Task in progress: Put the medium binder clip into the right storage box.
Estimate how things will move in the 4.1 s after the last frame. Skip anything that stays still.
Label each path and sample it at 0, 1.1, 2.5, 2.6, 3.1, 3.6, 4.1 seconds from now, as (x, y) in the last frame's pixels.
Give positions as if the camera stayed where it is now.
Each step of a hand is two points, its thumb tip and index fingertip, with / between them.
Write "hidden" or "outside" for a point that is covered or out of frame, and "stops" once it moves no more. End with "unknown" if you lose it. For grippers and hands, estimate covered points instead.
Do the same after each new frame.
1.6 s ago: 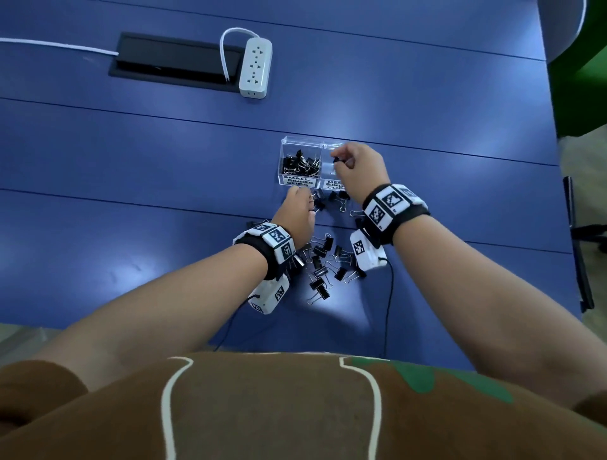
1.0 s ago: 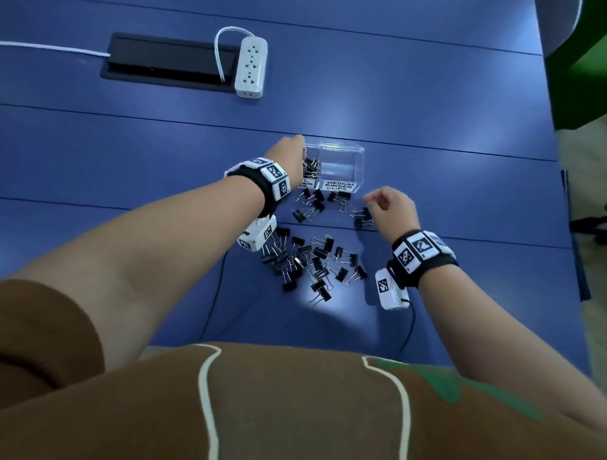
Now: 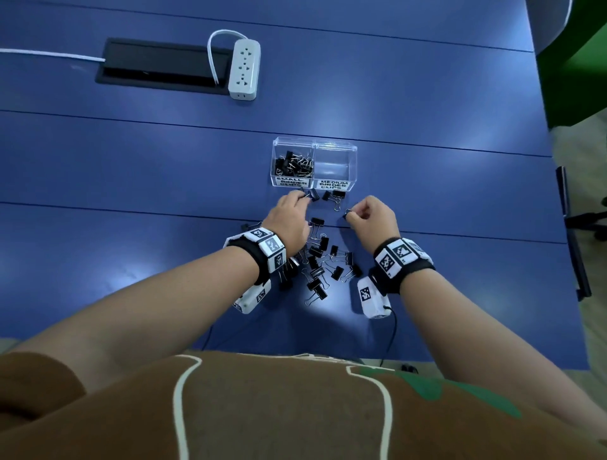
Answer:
left hand: (305, 222)/(307, 197) (301, 208)/(302, 203) (312, 246)/(317, 230) (310, 248)/(312, 236) (308, 261)/(310, 253) (298, 246)/(304, 240) (267, 236)/(272, 225)
right hand: (353, 213)/(354, 215) (332, 219)/(332, 210) (357, 252)/(346, 249) (349, 255)/(346, 245) (342, 231)/(350, 229) (353, 273)/(354, 267) (324, 242)/(317, 225)

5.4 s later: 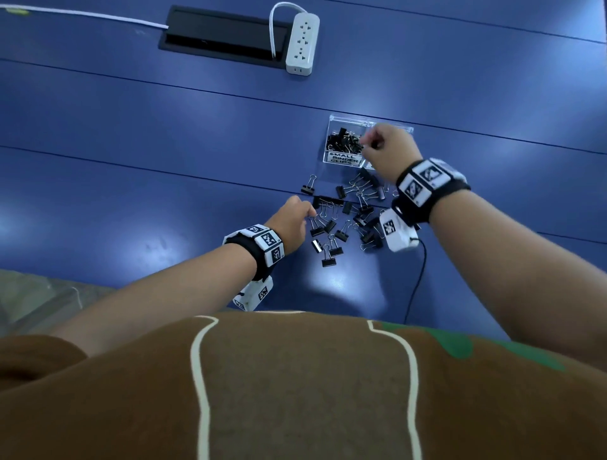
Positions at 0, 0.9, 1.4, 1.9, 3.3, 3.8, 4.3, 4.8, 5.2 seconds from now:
black medium binder clip: (410, 193) (410, 193) (410, 193) (410, 193) (410, 193) (416, 200) (414, 229) (420, 230) (409, 141)
black medium binder clip: hidden hidden hidden (349, 259) (387, 149) (395, 154) (389, 150) stops
left hand: (299, 218)/(311, 215) (323, 251)/(322, 242) (336, 249)/(340, 234) (344, 259)/(351, 254) (387, 154)/(382, 150) (398, 159)/(398, 148) (379, 226)/(406, 215) (368, 226)/(383, 213) (362, 229)/(369, 224)
right hand: (366, 147)/(362, 145) (377, 246)/(376, 238) (383, 252)/(381, 243) (370, 236)/(365, 231) (428, 163)/(422, 165) (415, 204)/(412, 193) (421, 237)/(412, 223) (418, 232)/(419, 231) (411, 147)/(410, 143)

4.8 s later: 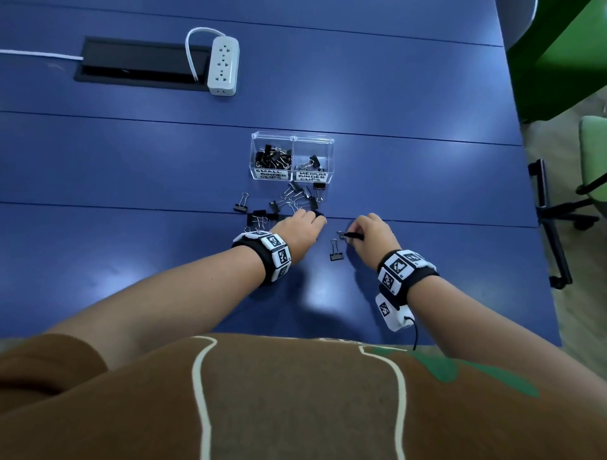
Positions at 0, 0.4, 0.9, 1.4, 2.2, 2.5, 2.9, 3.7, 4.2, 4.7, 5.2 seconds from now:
black medium binder clip: (320, 187) (320, 187) (320, 187) (320, 187) (320, 187) (320, 187) (320, 187) (312, 194) (311, 207) (314, 165) hidden
black medium binder clip: (336, 255) (336, 255) (333, 247) (337, 212) (327, 217) (329, 214) (326, 168) hidden hidden hidden hidden
black medium binder clip: (354, 235) (328, 152) hidden hidden hidden hidden hidden hidden hidden hidden hidden
black medium binder clip: hidden (316, 215) (315, 219) (314, 204) (312, 179) (313, 149) hidden hidden hidden hidden hidden
left hand: (304, 238)/(318, 223) (298, 241)/(305, 235) (295, 236)/(311, 232) (302, 237)/(305, 233) (310, 186)/(314, 172) (314, 154)/(317, 147) (285, 193)/(292, 191) (287, 225)/(295, 219) (245, 208)/(243, 195) (252, 211)/(247, 189) (262, 216)/(261, 204)
right hand: (352, 237)/(352, 237) (330, 158)/(329, 154) (328, 258)/(334, 244) (333, 219)/(328, 205) (328, 222)/(328, 219) (331, 223)/(332, 222) (326, 176)/(322, 175) (328, 211)/(321, 203) (318, 211)/(314, 205) (318, 171)/(316, 169) (293, 196)/(287, 191)

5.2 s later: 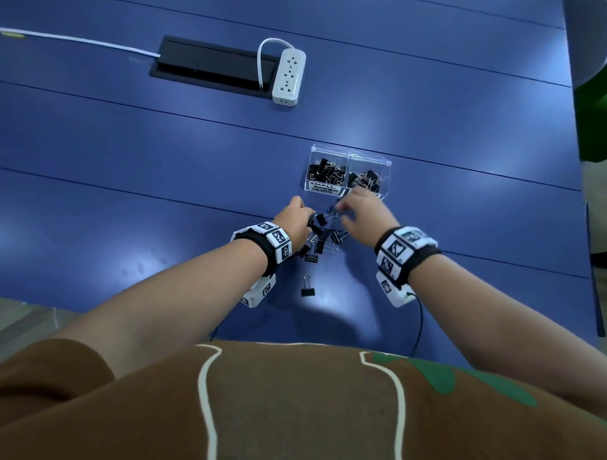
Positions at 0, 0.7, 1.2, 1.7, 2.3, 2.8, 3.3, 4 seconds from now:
black medium binder clip: hidden hidden hidden hidden (328, 223) (337, 239) (342, 243) (375, 170)
black medium binder clip: hidden hidden hidden hidden (293, 237) (292, 230) (287, 255) (288, 241)
black medium binder clip: (335, 210) (336, 224) (360, 234) (384, 171) hidden hidden hidden hidden
black medium binder clip: (311, 220) (313, 222) (360, 173) hidden hidden hidden hidden hidden
left hand: (309, 227)/(308, 215) (313, 227)/(314, 218) (366, 176)/(363, 166) (331, 196)/(341, 189) (293, 247)/(297, 229) (298, 235)/(294, 224) (295, 261)/(290, 249) (290, 242)/(292, 240)
right hand: (345, 213)/(339, 207) (340, 231)/(339, 216) (357, 241)/(362, 229) (382, 181)/(387, 167) (328, 227)/(327, 220) (336, 243)/(334, 231) (342, 245)/(341, 240) (374, 175)/(370, 168)

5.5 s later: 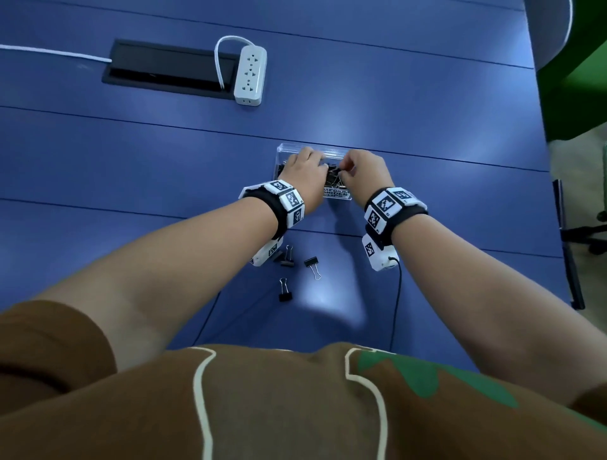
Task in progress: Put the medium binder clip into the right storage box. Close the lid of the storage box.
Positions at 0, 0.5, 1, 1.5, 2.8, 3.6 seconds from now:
black medium binder clip: (285, 295) (285, 295) (285, 295) (284, 296) (342, 176) hidden
black medium binder clip: (287, 261) (287, 261) (270, 265) hidden hidden hidden
black medium binder clip: (311, 264) (311, 264) (278, 275) (290, 275) (359, 215) (339, 169)
left hand: (315, 183)/(323, 171) (278, 257)/(281, 242) (269, 275)/(269, 262) (287, 300)/(288, 286) (337, 178)/(342, 171) (313, 190)/(325, 182)
right hand: (346, 172)/(343, 169) (308, 235)/(310, 231) (294, 268)/(282, 255) (308, 261)/(303, 260) (356, 229)/(360, 215) (340, 177)/(334, 173)

